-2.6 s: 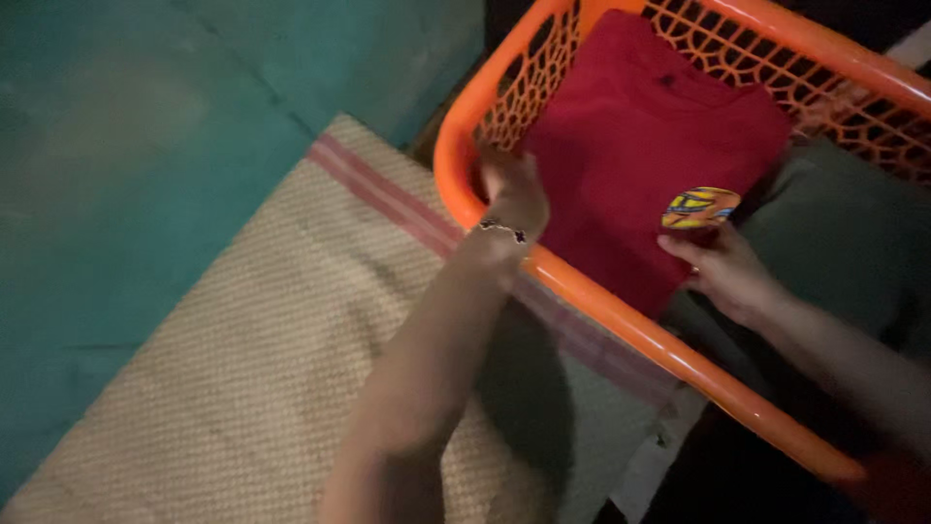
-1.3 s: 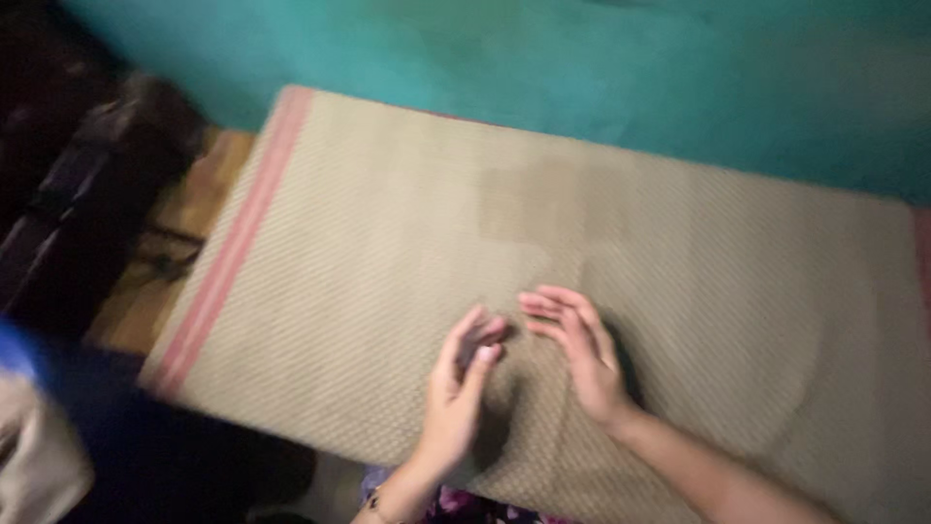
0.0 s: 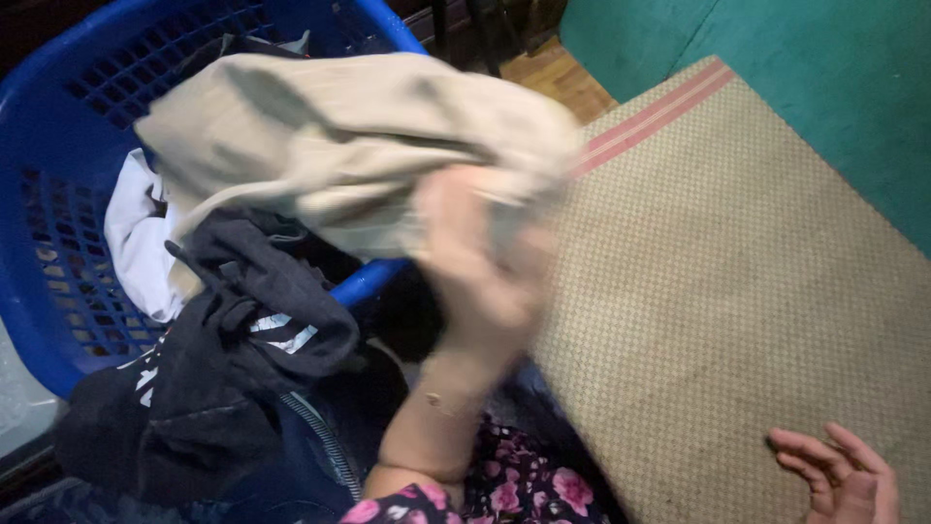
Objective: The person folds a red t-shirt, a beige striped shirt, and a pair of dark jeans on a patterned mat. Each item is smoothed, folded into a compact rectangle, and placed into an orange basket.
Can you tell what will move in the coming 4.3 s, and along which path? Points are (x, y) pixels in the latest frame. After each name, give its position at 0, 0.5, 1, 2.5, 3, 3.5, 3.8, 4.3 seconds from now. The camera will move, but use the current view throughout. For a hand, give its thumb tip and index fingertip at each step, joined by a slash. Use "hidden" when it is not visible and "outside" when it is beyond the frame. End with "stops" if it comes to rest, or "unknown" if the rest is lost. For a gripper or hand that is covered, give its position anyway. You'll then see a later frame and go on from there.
beige striped polo shirt: (356, 146) (774, 366) (893, 465) (747, 459) (765, 448) (796, 435) outside (731, 477)
left hand: (547, 241)/(518, 207) (748, 464)/(783, 386) outside (925, 434)/outside outside outside/(903, 347) outside (762, 362)/(724, 342)
right hand: (864, 467)/(834, 445) (831, 475)/(819, 440) outside/(917, 493) (821, 504)/(884, 481) (881, 504)/outside outside outside outside

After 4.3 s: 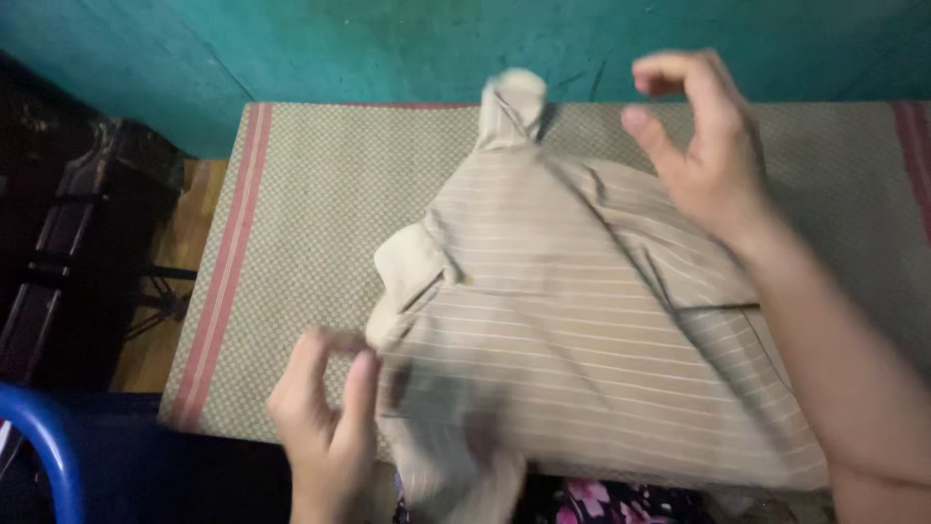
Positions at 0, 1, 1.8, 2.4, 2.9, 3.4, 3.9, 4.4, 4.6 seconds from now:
beige striped polo shirt: (575, 327) (606, 320) (630, 338) (631, 333) (538, 60) (573, 246) (571, 258) (588, 253) (574, 255)
left hand: (369, 355)/(367, 346) (360, 281)/(335, 279) (349, 257)/(340, 253) (498, 197)/(485, 200) unknown
right hand: (631, 113)/(649, 81) (825, 249)/(864, 240) (862, 383)/(890, 383) (797, 217)/(826, 205) (829, 264)/(831, 255) (818, 332)/(817, 321) (808, 354)/(833, 318) (552, 328)/(540, 263) (648, 250)/(649, 213)

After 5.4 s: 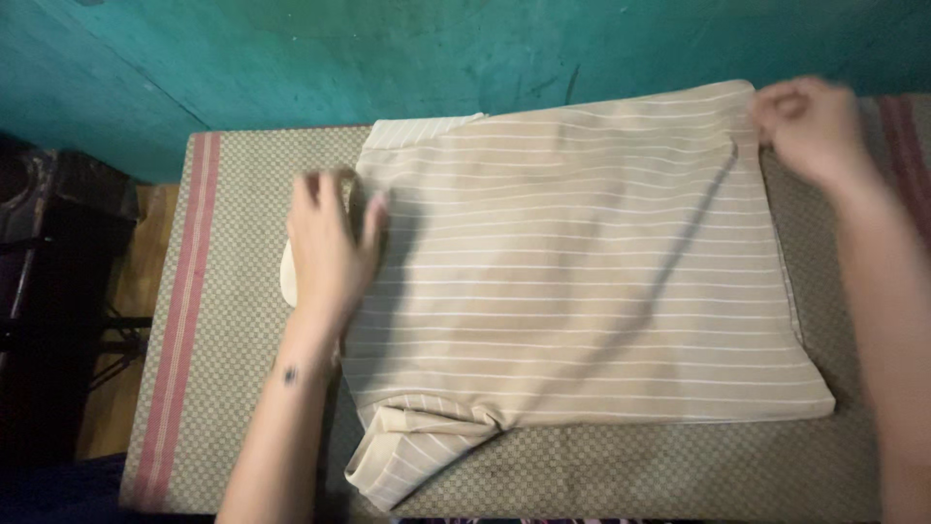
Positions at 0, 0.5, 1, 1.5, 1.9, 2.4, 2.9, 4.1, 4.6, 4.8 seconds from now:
beige striped polo shirt: (560, 269) (549, 268) (568, 298) (573, 297) (564, 312) (554, 293) (561, 289) (538, 296) (542, 287) (540, 287)
left hand: (384, 206)/(353, 182) (408, 493)/(389, 433) outside (372, 397)/(360, 408) (338, 291)/(315, 285) (373, 142)/(350, 149) (348, 127)/(343, 136) (286, 221)/(265, 207) (399, 164)/(381, 133) (322, 224)/(296, 208)
right hand: (759, 111)/(769, 107) (786, 365)/(810, 390) (878, 415)/(887, 429) (828, 386)/(835, 388) (827, 214)/(814, 216) (778, 73)/(775, 74) (732, 116)/(766, 93) (646, 238)/(659, 189) (610, 175)/(621, 130) (624, 246)/(632, 190)

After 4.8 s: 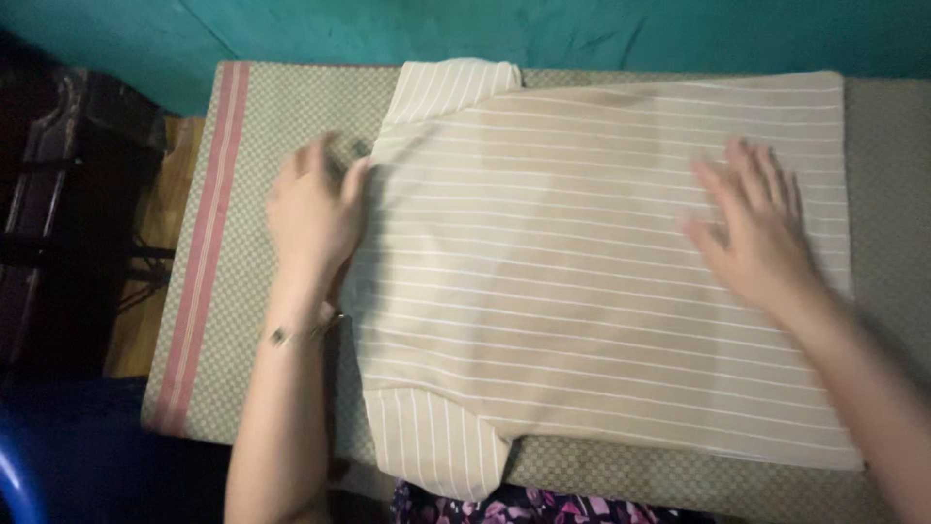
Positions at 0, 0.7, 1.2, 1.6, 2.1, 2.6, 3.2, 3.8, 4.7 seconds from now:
beige striped polo shirt: (582, 262) (592, 260) (594, 262) (592, 258) (579, 274) (582, 253) (585, 237) (588, 273) (600, 261)
left hand: (362, 173)/(335, 154) (429, 365)/(397, 309) (442, 476)/(455, 455) (435, 463)/(439, 449) (489, 510)/(481, 443) (478, 473)/(495, 413) (352, 260)/(337, 225) (388, 333)/(379, 324) (411, 309)/(387, 308)
right hand: (682, 227)/(700, 165) (704, 410)/(725, 342) (794, 488)/(811, 453) (832, 430)/(819, 411) (784, 451)/(762, 403) (829, 425)/(824, 406) (834, 329)/(855, 292) (831, 377)/(850, 344) (826, 417)/(868, 400)

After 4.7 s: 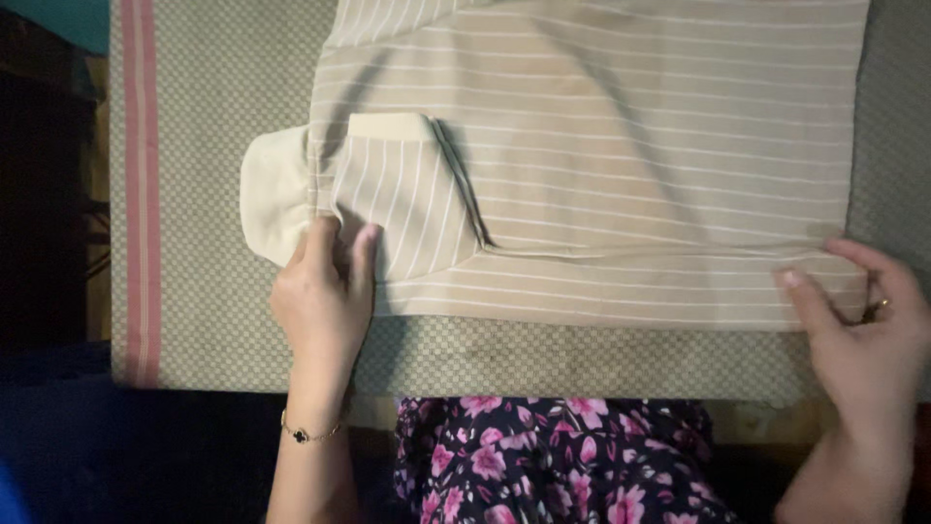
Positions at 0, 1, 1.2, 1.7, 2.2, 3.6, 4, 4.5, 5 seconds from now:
beige striped polo shirt: (567, 167) (577, 171) (569, 169) (571, 165) (564, 184) (558, 215) stops
left hand: (368, 231)/(343, 234) (566, 295)/(570, 227) (551, 315)/(534, 229) (510, 218)/(490, 142) (392, 4)/outside (312, 105)/(274, 67) (310, 101)/(282, 71) (313, 99)/(290, 70) (415, 145)/(402, 92)
right hand: (800, 290)/(840, 266) (605, 312)/(618, 246) (667, 275)/(690, 203) (615, 232)/(607, 160) (711, 35)/outside (811, 175)/(807, 179) (855, 189)/(853, 187) (736, 186)/(735, 161) (799, 175)/(814, 124)

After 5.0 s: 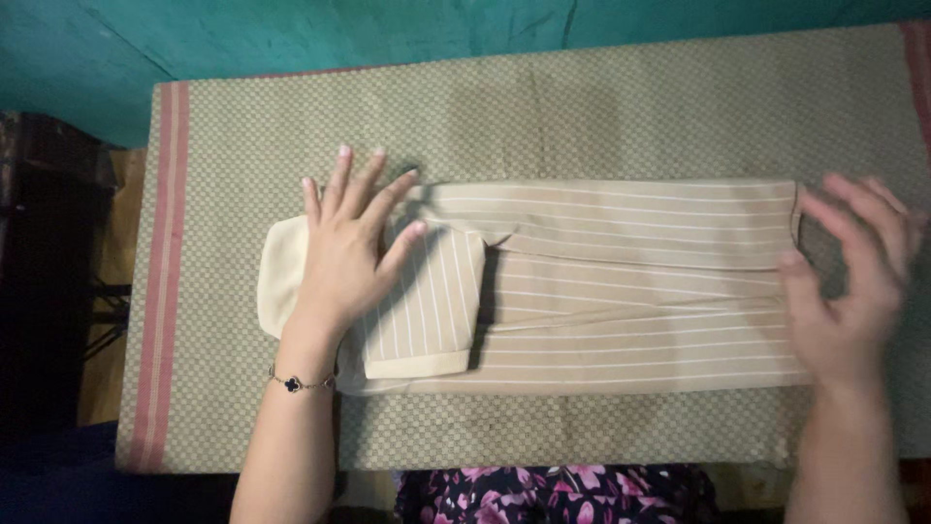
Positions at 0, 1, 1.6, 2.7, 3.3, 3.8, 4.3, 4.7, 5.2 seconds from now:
beige striped polo shirt: (553, 287) (538, 264) (545, 269) (441, 282) (436, 277) (447, 277) (629, 38) (570, 244) (579, 255)
left hand: (424, 229)/(413, 183) (571, 316)/(572, 292) (596, 318)/(579, 264) (343, 283)/(358, 256) (424, 294)/(376, 239) (424, 296)/(374, 247) (365, 299)/(355, 279) (418, 293)/(417, 288) (498, 182)/(481, 179)
right hand: (772, 258)/(779, 214) (742, 293)/(778, 298) (744, 240)/(796, 252) (419, 267)/(415, 206) (495, 227)/(505, 162) (518, 280)/(522, 250) (585, 32)/outside (609, 342)/(576, 301) (683, 190)/(684, 194)

